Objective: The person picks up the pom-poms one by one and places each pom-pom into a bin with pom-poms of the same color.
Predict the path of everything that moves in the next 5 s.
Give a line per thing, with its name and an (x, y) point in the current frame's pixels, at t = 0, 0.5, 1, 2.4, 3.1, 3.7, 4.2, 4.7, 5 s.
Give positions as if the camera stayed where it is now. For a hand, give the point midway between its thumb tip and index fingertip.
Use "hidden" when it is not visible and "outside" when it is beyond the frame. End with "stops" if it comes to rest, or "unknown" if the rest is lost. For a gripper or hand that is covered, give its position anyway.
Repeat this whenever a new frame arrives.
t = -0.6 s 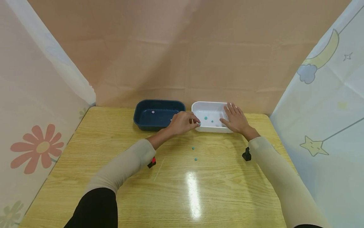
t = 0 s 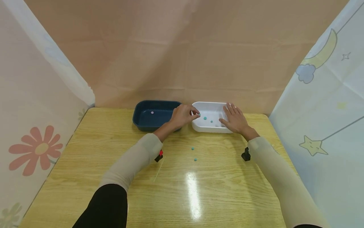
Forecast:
left hand: (203, 115) (204, 112) (203, 112) (200, 116) (200, 123) (198, 132) (197, 142) (196, 147) (195, 149)

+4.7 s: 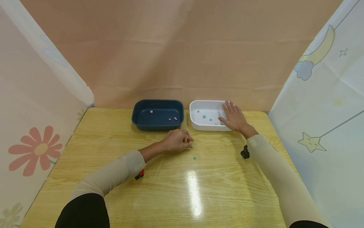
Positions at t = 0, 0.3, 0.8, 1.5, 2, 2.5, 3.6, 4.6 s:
small teal pom-pom: (192, 147) (192, 147) (192, 147) (192, 147) (193, 146) (196, 140) (199, 124) (199, 113)
left hand: (195, 146) (195, 148) (195, 149) (195, 149) (196, 147) (199, 142) (203, 126) (203, 113)

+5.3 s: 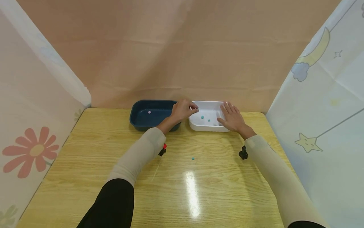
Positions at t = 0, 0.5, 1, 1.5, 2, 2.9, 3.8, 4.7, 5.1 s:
small teal pom-pom: (198, 111) (197, 110) (192, 115) stops
left hand: (201, 110) (201, 110) (199, 108) (197, 110) (198, 115) (197, 124) (198, 140) (195, 156) (195, 158)

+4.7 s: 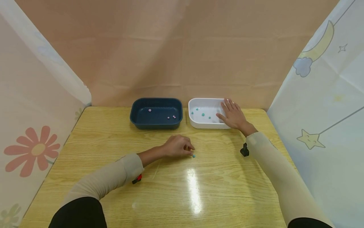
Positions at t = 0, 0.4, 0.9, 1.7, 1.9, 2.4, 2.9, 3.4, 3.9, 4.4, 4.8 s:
small teal pom-pom: (193, 156) (193, 156) (193, 155) (193, 155) (194, 152) (196, 142) (196, 132) (196, 123) (197, 115) stops
left hand: (196, 154) (196, 156) (197, 158) (197, 157) (197, 154) (199, 144) (199, 133) (200, 124) (201, 117) (203, 113) (203, 113)

